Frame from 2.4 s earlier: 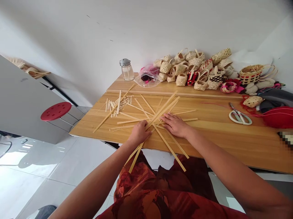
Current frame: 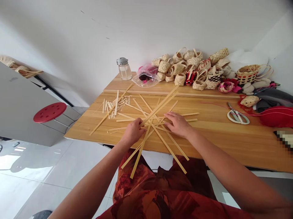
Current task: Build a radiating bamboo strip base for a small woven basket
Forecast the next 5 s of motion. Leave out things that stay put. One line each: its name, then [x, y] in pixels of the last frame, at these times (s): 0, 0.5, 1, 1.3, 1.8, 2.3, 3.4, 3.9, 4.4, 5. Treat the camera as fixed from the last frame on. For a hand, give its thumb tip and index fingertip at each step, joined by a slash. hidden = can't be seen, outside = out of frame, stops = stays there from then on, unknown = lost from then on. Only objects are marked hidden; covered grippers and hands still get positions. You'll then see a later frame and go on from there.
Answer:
bundle of long bamboo strips: [144, 122] [152, 117] [156, 117] [156, 117] [155, 117] [155, 118] [149, 116] [127, 130] [139, 156] [196, 136]
left hand: [144, 129]/[142, 127] [151, 121]/[152, 120] [155, 122]/[156, 119] [156, 123]/[155, 119] [156, 122]/[155, 120] [156, 123]/[155, 120] [151, 119]/[149, 118] [132, 131]/[129, 133] [142, 155]/[145, 154] [145, 154]/[153, 149]
right hand: [164, 122]/[163, 115] [165, 124]/[163, 117] [165, 125]/[163, 120] [165, 125]/[163, 120] [166, 125]/[163, 120] [166, 125]/[163, 119] [174, 123]/[171, 116] [192, 127]/[189, 127] [176, 147]/[172, 135] [197, 141]/[189, 134]

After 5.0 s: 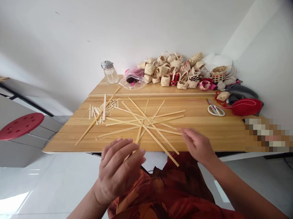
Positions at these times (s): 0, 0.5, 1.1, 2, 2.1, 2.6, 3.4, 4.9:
bundle of long bamboo strips: [182, 131] [214, 131] [217, 128] [202, 124] stops
left hand: [137, 155]/[144, 149] [140, 127]/[144, 122] [146, 124]/[147, 117] [147, 126]/[147, 118] [147, 126]/[148, 118] stops
right hand: [184, 135]/[177, 130] [214, 134]/[211, 133] [218, 131]/[218, 128] [182, 127]/[179, 124] [171, 128]/[167, 124] [153, 130]/[151, 124] [126, 164]/[114, 154] [152, 126]/[152, 117]

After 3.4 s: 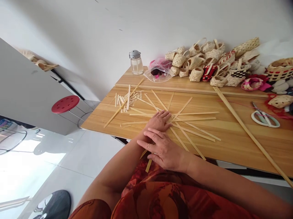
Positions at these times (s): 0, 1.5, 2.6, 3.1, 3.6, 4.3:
left hand: [172, 124]/[172, 114] [172, 124]/[171, 114] [170, 122]/[170, 112] [168, 121]/[171, 114] [167, 121]/[171, 116] [166, 119]/[171, 116]
right hand: [149, 156]/[139, 143] [175, 123]/[176, 114] [176, 124]/[176, 114] [176, 123]/[176, 114] [176, 123]/[175, 114] [187, 131]/[183, 128]

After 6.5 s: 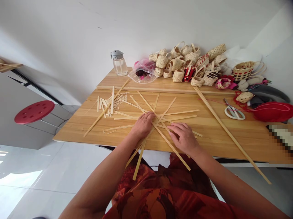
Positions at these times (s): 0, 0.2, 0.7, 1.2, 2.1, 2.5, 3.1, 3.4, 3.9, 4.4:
left hand: [151, 120]/[157, 117] [151, 121]/[157, 117] [149, 122]/[159, 117] [151, 123]/[162, 120] [152, 123]/[161, 121] [152, 123]/[161, 121] [151, 123]/[161, 121] [151, 123]/[161, 120] [150, 123]/[160, 116] [150, 122]/[160, 115]

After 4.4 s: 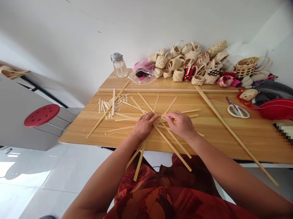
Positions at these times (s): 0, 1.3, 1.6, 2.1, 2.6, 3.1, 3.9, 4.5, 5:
left hand: [151, 123]/[160, 116] [151, 122]/[157, 116] [149, 121]/[154, 115] [148, 120]/[152, 117] [150, 123]/[153, 118] [152, 125]/[153, 118] [150, 125]/[151, 116] stops
right hand: [167, 117]/[164, 119] [163, 121]/[162, 123] [164, 121]/[163, 122] [163, 121]/[163, 122] [162, 122]/[161, 123] [162, 122]/[161, 123] [162, 121]/[162, 122] [164, 120]/[163, 120] [165, 118]/[163, 119]

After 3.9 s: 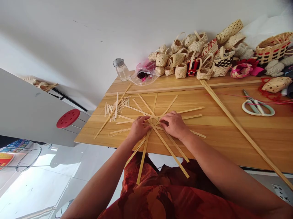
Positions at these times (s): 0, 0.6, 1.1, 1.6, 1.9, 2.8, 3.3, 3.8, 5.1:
left hand: [149, 127]/[150, 118] [148, 125]/[149, 118] [145, 125]/[149, 119] [147, 122]/[156, 116] [149, 123]/[156, 117] [152, 123]/[156, 117] [152, 124]/[156, 117] [150, 123]/[155, 110] [148, 123]/[155, 117]
right hand: [161, 123]/[161, 123] [163, 121]/[161, 121] [164, 120]/[162, 120] [164, 120]/[161, 120] [164, 120]/[161, 120] [163, 121]/[160, 122] [165, 119]/[162, 120] stops

